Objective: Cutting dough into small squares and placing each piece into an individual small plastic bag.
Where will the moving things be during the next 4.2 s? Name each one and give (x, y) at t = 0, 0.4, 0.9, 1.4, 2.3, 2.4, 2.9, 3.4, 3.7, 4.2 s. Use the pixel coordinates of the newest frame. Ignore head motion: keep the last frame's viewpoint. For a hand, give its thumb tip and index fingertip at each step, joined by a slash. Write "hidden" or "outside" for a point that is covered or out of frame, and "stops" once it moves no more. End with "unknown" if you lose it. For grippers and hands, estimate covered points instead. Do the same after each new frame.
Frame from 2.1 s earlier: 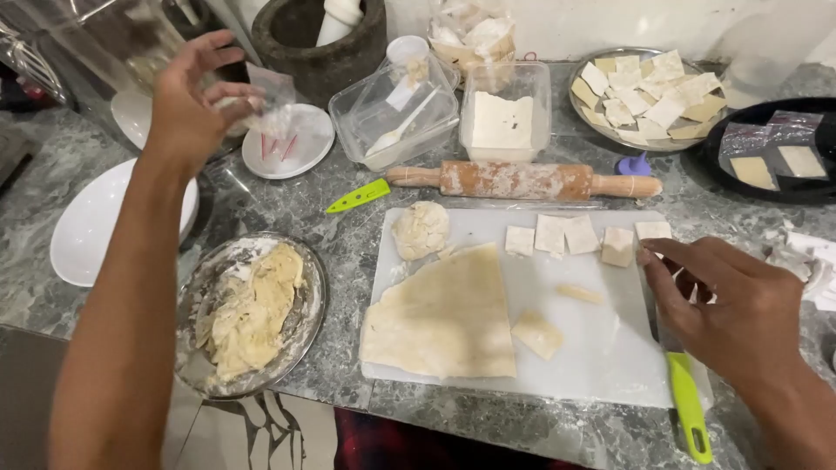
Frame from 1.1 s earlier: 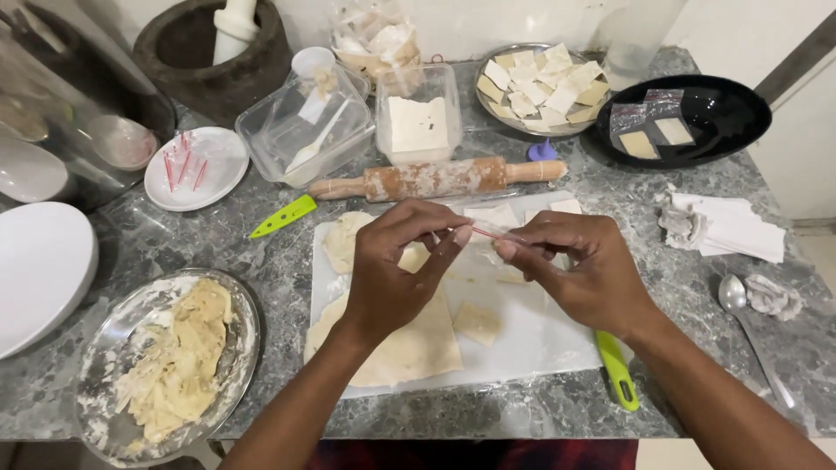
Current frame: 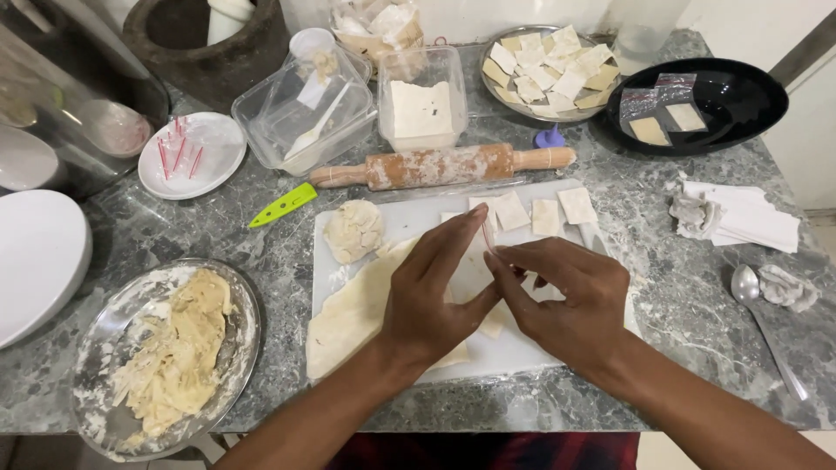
small clear zip bag with red seal: (483, 242) (482, 247) (497, 257) (497, 257) (497, 251) (496, 251) (493, 257) (486, 250) (486, 252) (494, 248)
left hand: (506, 275)/(483, 212) (498, 274)/(479, 213) (508, 283)/(500, 230) (507, 283)/(503, 231) (494, 269)/(475, 211) (492, 269)/(477, 214) (483, 262)/(468, 205) (484, 268)/(461, 200) (487, 276)/(474, 211) (468, 279)/(467, 202)
right hand: (492, 257)/(498, 253) (508, 255)/(498, 244) (505, 255)/(497, 248) (504, 259)/(493, 247) (510, 256)/(503, 242) (512, 258)/(505, 241) (511, 255)/(505, 238) (498, 271)/(496, 242) (505, 258)/(499, 244) (519, 248)/(508, 234)

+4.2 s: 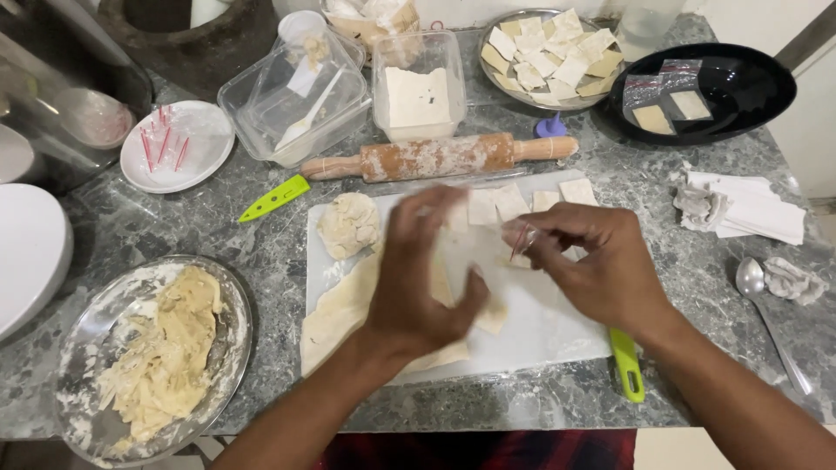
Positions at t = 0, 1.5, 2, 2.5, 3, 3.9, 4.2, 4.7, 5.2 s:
small clear zip bag with red seal: (494, 243) (487, 227) (487, 231) (504, 260) (511, 262) (498, 254) (474, 243) (477, 251) (488, 263)
left hand: (467, 275)/(466, 195) (441, 221)/(430, 190) (434, 212)/(436, 205) (518, 296)/(509, 230) (508, 283)/(502, 235) (527, 277)/(495, 216) (502, 259)/(470, 204) (499, 274)/(481, 214) (507, 289)/(495, 227)
right hand: (519, 243)/(508, 228) (524, 242)/(519, 230) (527, 250)/(526, 244) (511, 271)/(508, 263) (511, 261)/(504, 267) (501, 255)/(506, 263) (585, 169)/(575, 185) (585, 195)/(593, 175) (581, 203)/(589, 182)

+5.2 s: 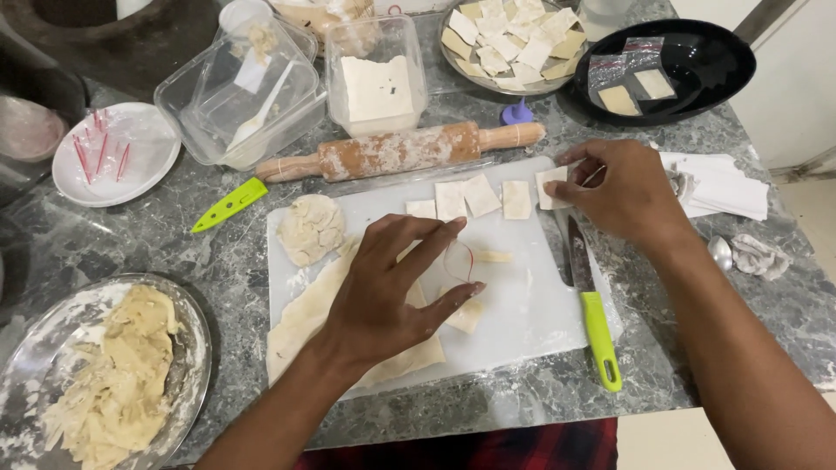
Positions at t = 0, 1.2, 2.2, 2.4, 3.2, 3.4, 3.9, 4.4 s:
small clear zip bag with red seal: (456, 261) (468, 250) (455, 240) (458, 243) (447, 282) (448, 280) (452, 290) (448, 284)
small dough square: (553, 188) (483, 226) (459, 227) (463, 235) (459, 246) (461, 253) (461, 271) (447, 275)
left hand: (477, 287)/(460, 224) (493, 270)/(456, 215) (475, 256)/(440, 204) (472, 256)/(446, 210) (444, 223)/(500, 271) (443, 226)/(488, 299) (457, 242)/(498, 297) (442, 226)/(481, 258)
right hand: (550, 191)/(558, 168) (489, 242)/(493, 212) (474, 242)/(473, 228) (472, 249)/(465, 240) (479, 255)/(468, 259) (487, 265)/(470, 263) (483, 270)/(461, 274) (468, 303)/(453, 303)

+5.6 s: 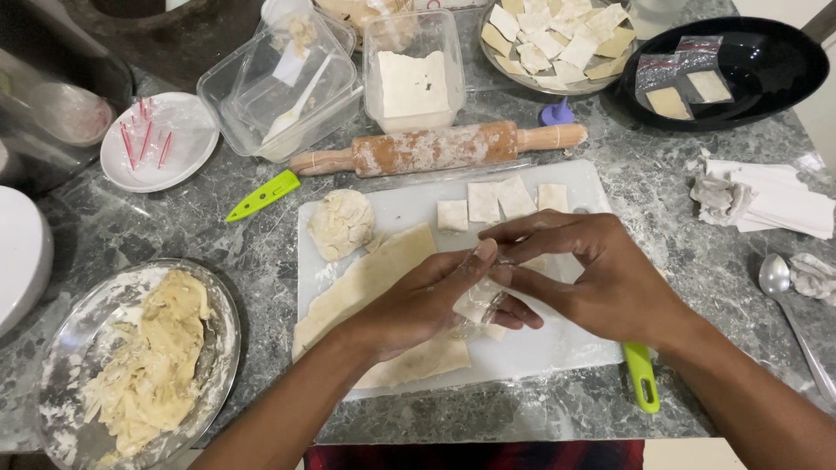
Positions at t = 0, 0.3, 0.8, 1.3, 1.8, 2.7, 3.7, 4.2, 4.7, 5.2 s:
small clear zip bag with red seal: (482, 292) (496, 266) (496, 254) (502, 275) (494, 287) (701, 33) (693, 82) (673, 143) (658, 146) (734, 105)
small dough square: (477, 302) (496, 279) (496, 263) (502, 284) (494, 292) (702, 44) (690, 93) (671, 153) (656, 154) (728, 115)
black oval dish: (726, 72) (726, 72) (726, 72) (726, 72) (726, 72) (726, 72) (733, 82) (717, 147) (695, 151) (777, 126)
left hand: (494, 247)/(541, 287) (502, 261)/(526, 261) (482, 241)/(485, 285) (484, 245)/(490, 241) (482, 251)/(486, 258) (465, 229)/(476, 218) (459, 229)/(470, 223) stops
right hand: (496, 274)/(480, 264) (514, 259)/(505, 250) (524, 236)/(517, 238) (517, 246)/(509, 247) (497, 262)/(485, 256) outside/(717, 21) (682, 154)/(688, 137) (640, 218)/(642, 220) (730, 201)/(729, 155) (813, 209)/(807, 186)

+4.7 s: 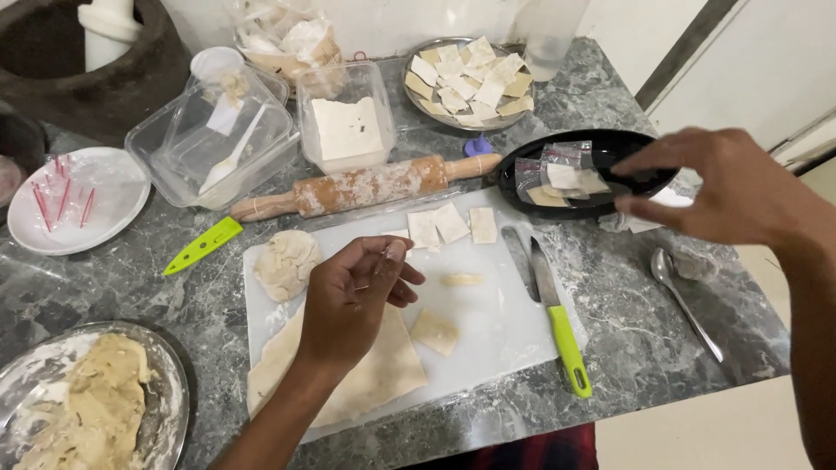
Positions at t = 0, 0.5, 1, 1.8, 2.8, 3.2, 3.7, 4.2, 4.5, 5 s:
small clear zip bag with red seal: (562, 170) (612, 134) (603, 194) (582, 190) stops
small dough square: (562, 176) (608, 142) (600, 201) (578, 196) stops
black oval dish: (588, 172) (644, 149) (631, 202) (608, 178) (599, 184) stops
small clear zip bag with red seal: hidden hidden hidden hidden hidden hidden hidden (3, 128) (401, 218) (440, 248)
left hand: (400, 253)/(413, 249) (401, 252)/(413, 250) (403, 252)/(415, 250) (400, 250)/(414, 248) (394, 267)/(373, 201) (42, 173)/(59, 163) (71, 209)/(85, 205) outside/(5, 94) (390, 241)/(385, 191) (455, 294)/(453, 205)
right hand: (620, 210)/(615, 173) (680, 211)/(672, 193) (648, 275)/(642, 255) (598, 254)/(602, 230) (460, 254)/(433, 226) (471, 210)/(474, 206) (468, 214)/(469, 207) (458, 235)/(458, 224) (456, 255)/(444, 203) (461, 254)/(452, 274)

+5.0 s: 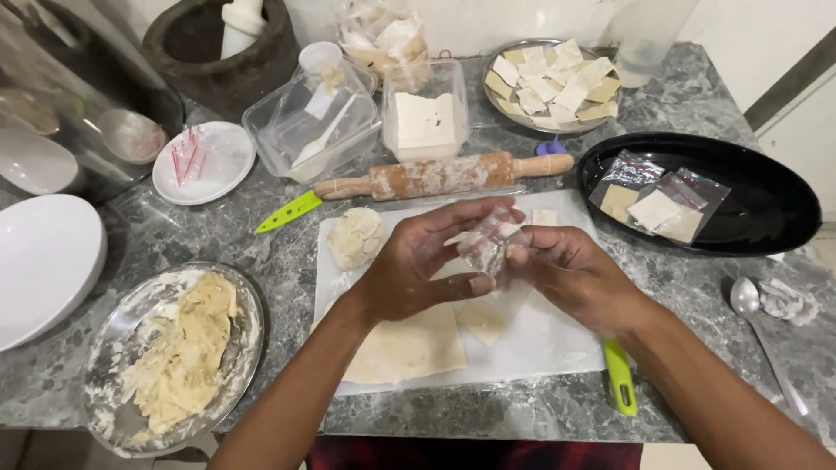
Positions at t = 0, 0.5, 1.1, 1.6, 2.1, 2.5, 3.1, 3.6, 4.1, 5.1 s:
small clear zip bag with red seal: (491, 244) (492, 259) (482, 246) (486, 251) (470, 228) (479, 237) (482, 241) (487, 246) (490, 249) (498, 249)
small dough square: (545, 218) (545, 218) (545, 218) (545, 218) (545, 218) (542, 227) (535, 247) (539, 250) (549, 224) (510, 248)
left hand: (499, 288)/(509, 204) (491, 294)/(506, 211) (501, 268)/(486, 216) (505, 268)/(487, 226) (485, 247)/(469, 200) (494, 257)/(480, 211) (499, 262)/(485, 217) (504, 271)/(489, 219) (508, 271)/(488, 222) (514, 269)/(494, 223)
right hand: (512, 253)/(501, 271) (506, 259)/(496, 278) (499, 273)/(490, 251) (496, 271)/(496, 260) (572, 191)/(591, 168) (555, 232)/(555, 205) (543, 243)/(554, 235) (547, 243)/(551, 208) (571, 215)/(564, 215) (515, 238)/(519, 245)

